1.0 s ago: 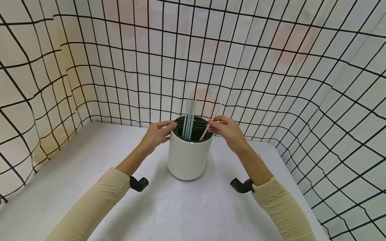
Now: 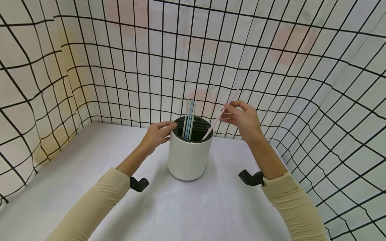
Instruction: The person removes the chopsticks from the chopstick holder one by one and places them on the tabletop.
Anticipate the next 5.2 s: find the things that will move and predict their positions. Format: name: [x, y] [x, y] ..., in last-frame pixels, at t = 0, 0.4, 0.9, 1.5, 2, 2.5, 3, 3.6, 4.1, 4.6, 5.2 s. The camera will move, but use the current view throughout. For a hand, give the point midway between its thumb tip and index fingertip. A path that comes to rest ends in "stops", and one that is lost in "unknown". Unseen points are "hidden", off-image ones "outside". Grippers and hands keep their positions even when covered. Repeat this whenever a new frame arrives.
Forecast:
pink chopstick: [222, 112] [234, 109] [247, 119] [254, 143] [261, 163] [263, 175] [261, 179] [261, 179] [260, 179] [256, 173] [256, 173]
right hand: [227, 106] [242, 100] [252, 107] [255, 131] [259, 147] [260, 159] [259, 164] [259, 166] [260, 166] [260, 162] [243, 139]

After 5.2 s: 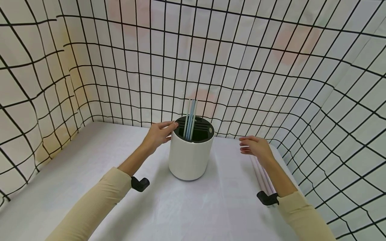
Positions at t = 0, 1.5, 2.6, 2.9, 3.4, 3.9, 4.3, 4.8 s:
pale green chopstick: [194, 120] [194, 120] [195, 120] [198, 118] [217, 104] [235, 106] [242, 120] [250, 139]
right hand: [244, 139] [195, 124] [196, 123] [201, 116] [223, 95] [241, 96] [249, 106] [253, 125]

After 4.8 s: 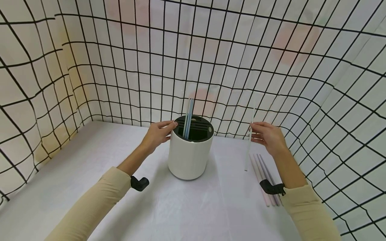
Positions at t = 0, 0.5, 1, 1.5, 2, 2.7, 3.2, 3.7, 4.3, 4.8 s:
pale green chopstick: [250, 139] [254, 158] [256, 172] [256, 178] stops
right hand: [253, 124] [253, 141] [255, 155] [254, 163] [254, 166] [255, 166] [253, 154] [232, 132] [204, 125] [195, 123]

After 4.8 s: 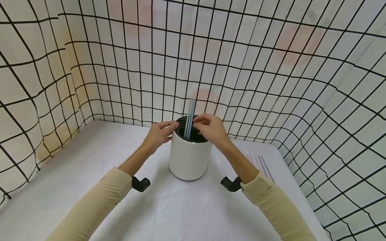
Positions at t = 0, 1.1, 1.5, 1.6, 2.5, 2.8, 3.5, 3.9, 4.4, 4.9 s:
light blue chopstick: [192, 120] [194, 119] [199, 113] [202, 111] [233, 115] [240, 126] [247, 160] [252, 173] [252, 179] [252, 179]
right hand: [196, 123] [195, 121] [201, 112] [204, 109] [240, 102] [243, 117] [248, 146] [251, 157] [251, 165] [252, 166]

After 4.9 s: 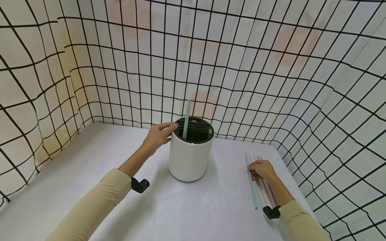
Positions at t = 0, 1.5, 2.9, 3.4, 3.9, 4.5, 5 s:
light blue chopstick: [188, 120] [188, 120] [187, 120] [190, 120] [203, 114] [239, 105] [249, 122]
right hand: [250, 167] [229, 139] [189, 125] [192, 123] [206, 112] [246, 97] [254, 111]

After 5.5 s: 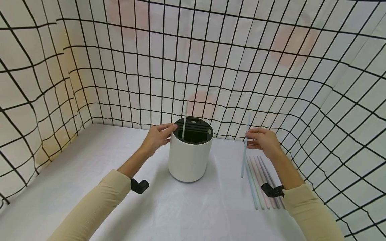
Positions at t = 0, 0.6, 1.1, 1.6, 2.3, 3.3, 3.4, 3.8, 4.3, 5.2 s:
light blue chopstick: [246, 143] [248, 172] [246, 179] [247, 180] [247, 181] [251, 203] stops
right hand: [249, 132] [247, 156] [245, 165] [246, 167] [247, 166] [218, 131] [214, 129] [200, 127] [188, 124] [188, 123]

